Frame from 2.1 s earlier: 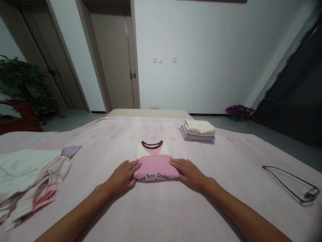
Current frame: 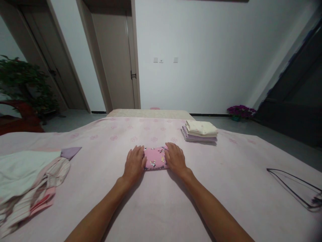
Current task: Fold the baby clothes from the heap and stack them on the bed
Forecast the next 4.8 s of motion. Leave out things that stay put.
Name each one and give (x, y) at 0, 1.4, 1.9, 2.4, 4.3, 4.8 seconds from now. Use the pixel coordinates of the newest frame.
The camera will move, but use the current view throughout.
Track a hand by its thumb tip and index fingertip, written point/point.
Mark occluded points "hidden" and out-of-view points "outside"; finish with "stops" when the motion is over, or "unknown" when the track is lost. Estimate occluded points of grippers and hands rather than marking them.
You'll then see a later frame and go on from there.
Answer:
pink printed baby shirt: (155, 159) (154, 161) (154, 165) (158, 176) (205, 124) (205, 124)
left hand: (144, 158)/(144, 148) (131, 154)/(133, 152) (133, 156)/(133, 152) (132, 156)/(133, 152) (134, 157)/(136, 155) (135, 157)/(137, 155)
right hand: (166, 152)/(165, 145) (150, 155)/(153, 151) (152, 159)/(157, 158) (161, 170)/(159, 168) (202, 129)/(202, 127) (199, 128)/(199, 121)

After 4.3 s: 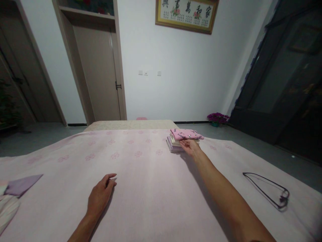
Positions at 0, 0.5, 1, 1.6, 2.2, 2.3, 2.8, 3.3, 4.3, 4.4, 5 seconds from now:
white baby shirt with pink sleeves: (2, 187) (2, 187) (2, 187) (2, 187) outside outside outside outside (86, 179) (84, 179) (104, 184)
left hand: (113, 179)/(116, 175) (114, 179)/(117, 176) (114, 179)/(117, 176) (113, 179)/(117, 175) outside outside unknown
right hand: (184, 139)/(184, 137) (182, 139)/(181, 132) (175, 141)/(175, 133) (158, 179)/(158, 169) stops

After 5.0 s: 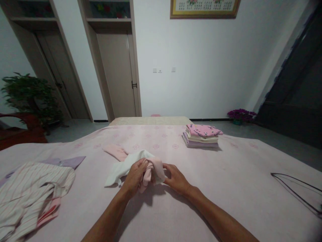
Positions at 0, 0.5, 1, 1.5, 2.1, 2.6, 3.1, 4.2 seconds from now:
white baby shirt with pink sleeves: (134, 165) (141, 168) (145, 173) (139, 174) (142, 174) (144, 169) (152, 182) (155, 183)
left hand: (149, 160)/(153, 166) (140, 155)/(142, 160) (142, 167)/(146, 153) (137, 153)/(139, 150) (124, 136)/(126, 133) (118, 140)/(120, 134) unknown
right hand: (160, 178)/(159, 166) (154, 189)/(151, 178) (150, 158)/(149, 158) (149, 186)/(150, 171) (159, 170)/(156, 169) (179, 151)/(178, 155) (183, 135)/(187, 142) (180, 168)/(179, 159)

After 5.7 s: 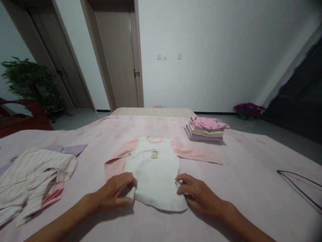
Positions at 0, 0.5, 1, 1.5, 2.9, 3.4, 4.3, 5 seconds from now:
left hand: (131, 197)/(134, 189) (115, 203)/(124, 204) (140, 149)/(141, 145) (135, 148)/(138, 143) (133, 145)/(132, 142) (130, 140)/(130, 140) (125, 155)/(126, 148) (102, 151)/(107, 149)
right hand: (190, 197)/(179, 197) (197, 194)/(188, 198) (178, 147)/(177, 140) unknown

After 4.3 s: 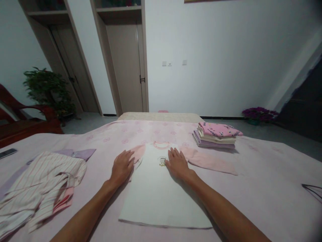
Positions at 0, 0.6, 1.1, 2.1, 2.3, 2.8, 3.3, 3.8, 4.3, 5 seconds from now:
left hand: (133, 162)/(134, 154) (111, 156)/(115, 154) (101, 159)/(99, 158) (122, 148)/(125, 146) (130, 147)/(130, 147) (130, 148)/(128, 144) (105, 154)/(101, 152) (98, 157)/(97, 155) (137, 156)/(139, 150) (143, 165)/(144, 156)
right hand: (166, 161)/(169, 152) (165, 168)/(166, 159) unknown

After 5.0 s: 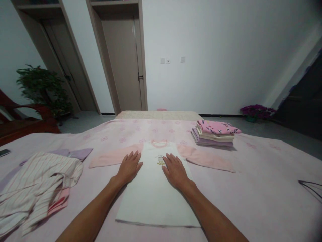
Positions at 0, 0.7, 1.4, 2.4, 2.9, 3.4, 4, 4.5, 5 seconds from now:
left hand: (141, 164)/(142, 155) (140, 157)/(141, 160) (147, 168)/(148, 160) (147, 176)/(148, 163) (147, 176)/(148, 164) (147, 176)/(148, 164) (146, 176)/(147, 164) (146, 176)/(148, 166) (148, 206)/(156, 186)
right hand: (164, 167)/(163, 158) (164, 167)/(163, 158) (163, 168)/(163, 158) (227, 159)/(229, 161) (225, 159)/(227, 162) (229, 160)/(229, 157) (183, 155)/(182, 149) (215, 162)/(219, 156) (164, 198)/(160, 178)

